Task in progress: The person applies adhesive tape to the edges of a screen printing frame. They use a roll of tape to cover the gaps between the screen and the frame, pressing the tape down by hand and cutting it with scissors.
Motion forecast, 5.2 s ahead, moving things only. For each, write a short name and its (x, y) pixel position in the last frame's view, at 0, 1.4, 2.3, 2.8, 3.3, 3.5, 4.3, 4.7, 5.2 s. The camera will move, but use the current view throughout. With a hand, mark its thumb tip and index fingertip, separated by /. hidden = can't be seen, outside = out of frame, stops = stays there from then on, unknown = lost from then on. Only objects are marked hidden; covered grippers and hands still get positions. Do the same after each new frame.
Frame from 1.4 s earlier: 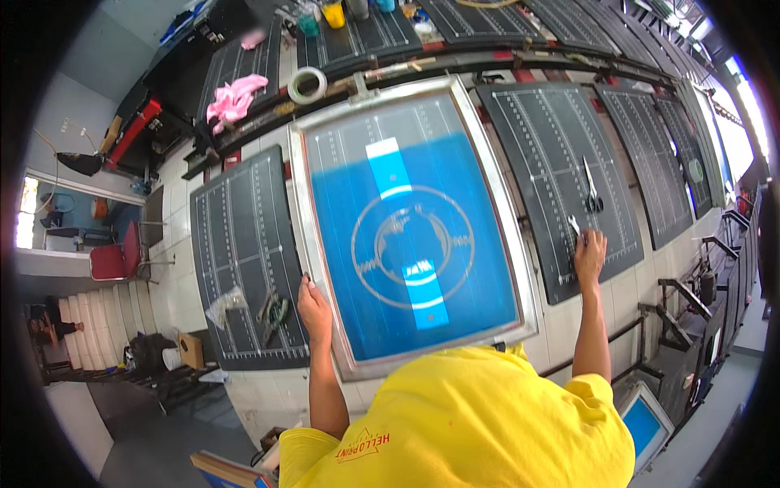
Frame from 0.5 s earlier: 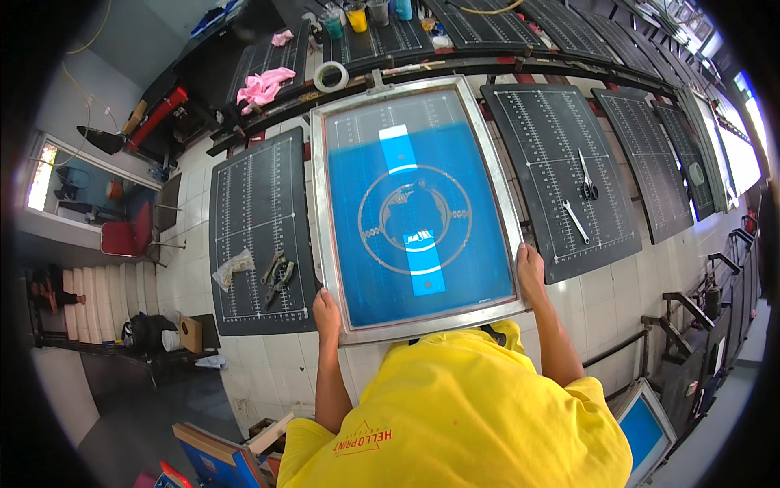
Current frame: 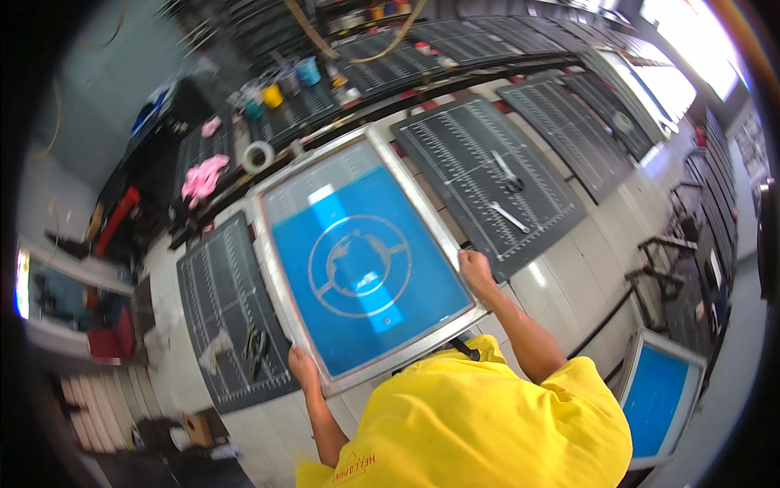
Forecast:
screen printing frame with blue mesh: (360, 259) (476, 102) (485, 83) (525, 85) (514, 101) (520, 99) (534, 136) stops
left hand: (293, 345)/(297, 344) (492, 194)/(509, 204) (544, 170)/(559, 184) (595, 158)/(606, 168) (603, 155)/(613, 162) (574, 155)/(563, 149) (534, 202)/(533, 208) (543, 198)/(536, 202) (540, 202)/(529, 208)
right hand: (462, 251)/(463, 259) (615, 151)/(596, 153) (585, 132)/(569, 136) (593, 120)/(576, 129) (592, 111)/(576, 114) (593, 98)/(578, 105) (579, 100)/(573, 111) stops

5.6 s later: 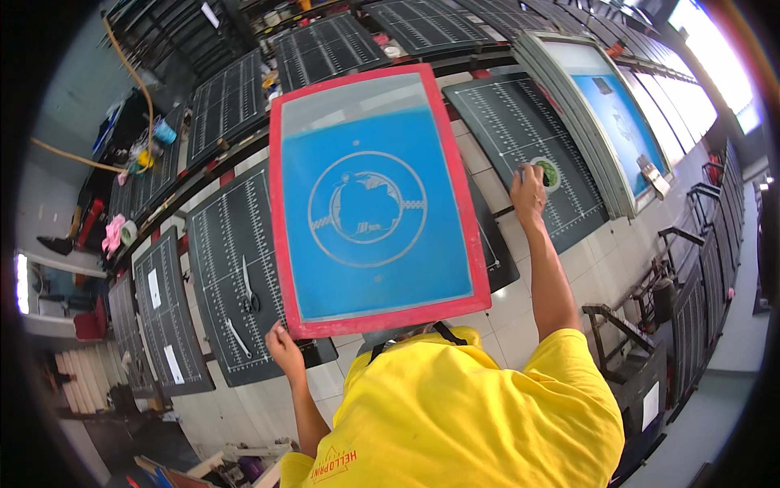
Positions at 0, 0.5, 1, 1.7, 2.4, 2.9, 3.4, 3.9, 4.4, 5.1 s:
clear tape roll with green core: (542, 176) (541, 175) (518, 196) (382, 314) (374, 344) (375, 341) (322, 322) (239, 423) (253, 324) (228, 248)
strip of clear tape: hidden hidden hidden hidden hidden hidden (394, 312) outside outside (462, 340)
left hand: (279, 328)/(279, 323) (279, 320)/(280, 314) (346, 312)/(344, 297) (366, 343)/(369, 329) (352, 361)/(357, 353) (362, 367)/(360, 354) (339, 337)/(325, 327) (264, 460)/(244, 452) (229, 339)/(222, 319) (238, 248)/(230, 245)
right hand: (517, 173)/(522, 167) (544, 194)/(546, 176) (522, 223)/(523, 208) (414, 324)/(417, 296) (397, 309)/(391, 305) (409, 305)/(414, 304) (446, 297)/(449, 297) outside/(563, 487) (555, 487)/(555, 475) (474, 343)/(483, 339)

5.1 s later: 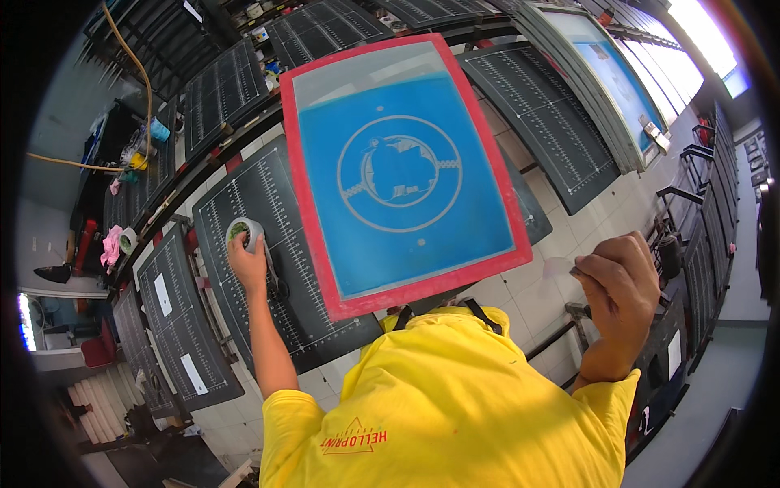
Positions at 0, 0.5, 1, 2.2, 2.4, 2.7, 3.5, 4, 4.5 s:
strip of clear tape: (559, 268) (479, 250) (461, 248) (425, 251) stops
left hand: (257, 234)/(246, 233) (463, 306)/(473, 247) (424, 272)/(426, 275) (395, 260)/(387, 269) stops
right hand: (570, 270)/(581, 262) (503, 244)/(506, 236) (496, 236)/(501, 229) (456, 231)/(462, 229) stops

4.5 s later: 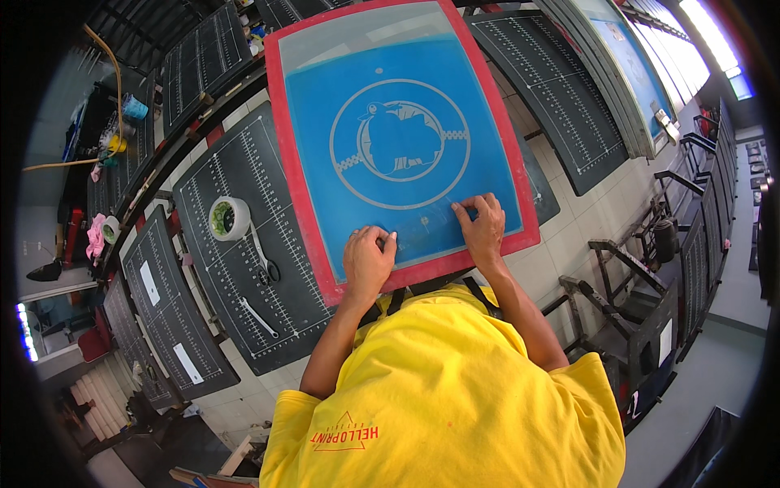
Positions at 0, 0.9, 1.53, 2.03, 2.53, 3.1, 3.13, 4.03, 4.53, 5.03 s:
left hand: (393, 235)/(384, 245) (393, 235)/(384, 245) (393, 235)/(384, 245) (393, 235)/(384, 244) (395, 234)/(385, 243) (396, 234)/(388, 240) (396, 233)/(388, 240) (405, 260)/(405, 233) (402, 261)/(397, 233) (400, 263)/(391, 235)
right hand: (456, 207)/(466, 207) (457, 207)/(470, 203) (455, 219)/(461, 192) (426, 240)/(439, 203) (417, 244)/(435, 206) (404, 252)/(422, 213) (402, 254)/(419, 215) (425, 249)/(428, 215) (444, 225)/(447, 197) (449, 231)/(455, 200)

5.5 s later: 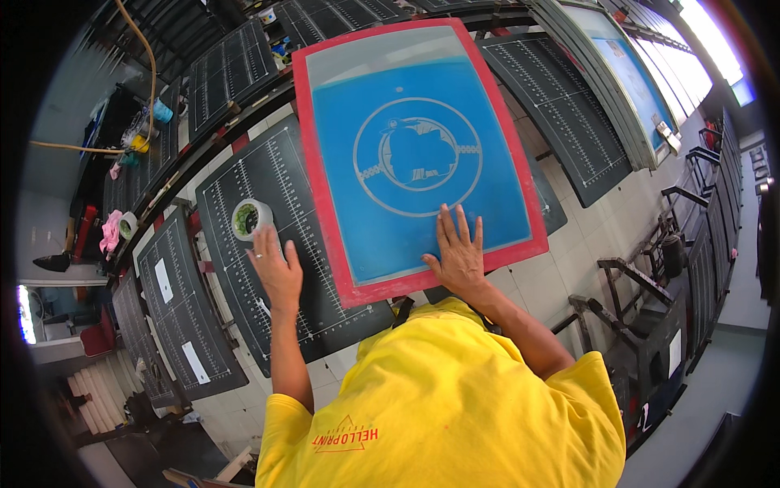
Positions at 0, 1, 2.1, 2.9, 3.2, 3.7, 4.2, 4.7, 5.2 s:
clear tape roll with green core: (251, 220) (292, 231) (366, 277) (343, 283) (284, 346) (288, 398) (250, 207) (251, 225) (251, 225)
strip of clear tape: hidden hidden hidden (406, 288) (429, 432) (451, 378) (468, 331) (424, 276) (415, 281)
left hand: (291, 243)/(272, 227) (299, 258)/(289, 244) (371, 309)/(365, 295) (371, 299)/(350, 280) (344, 404)/(293, 369) (338, 472)/(272, 415) (271, 209)/(258, 205) (375, 277)/(348, 221) (397, 281)/(388, 274)
right hand: (423, 255)/(441, 218) (420, 253)/(413, 239) (393, 285)/(394, 278) (435, 285)/(439, 282) (490, 378)/(499, 403) outside/(548, 483) (513, 333)/(524, 333) (455, 301)/(457, 296) (441, 288)/(445, 282)

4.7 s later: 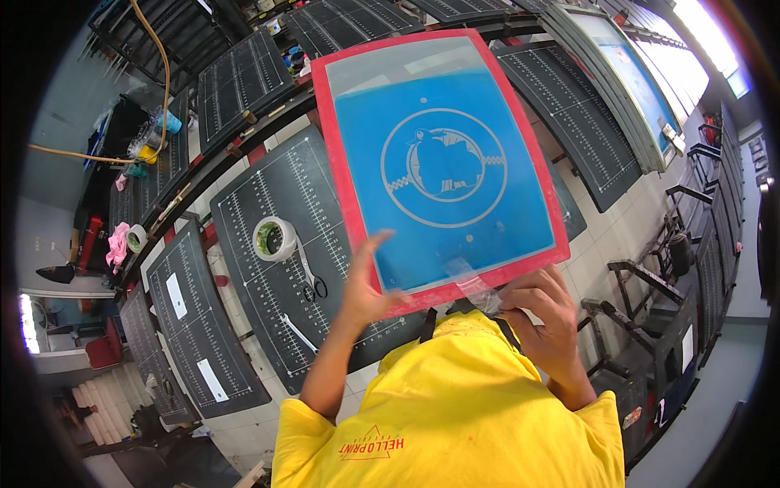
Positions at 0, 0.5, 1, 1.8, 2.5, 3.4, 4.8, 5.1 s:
strip of clear tape: (473, 285) (457, 291) (435, 266) (423, 244) stops
left hand: (412, 289)/(382, 233) (437, 292)/(428, 286) (415, 271)/(408, 274) (406, 237)/(396, 245) (405, 234)/(395, 241) (410, 233)/(395, 241) (406, 230)/(392, 237) (404, 242)/(398, 222)
right hand: (503, 308)/(507, 303) (485, 296)/(490, 290) (459, 264)/(465, 263) (440, 240)/(450, 244) stops

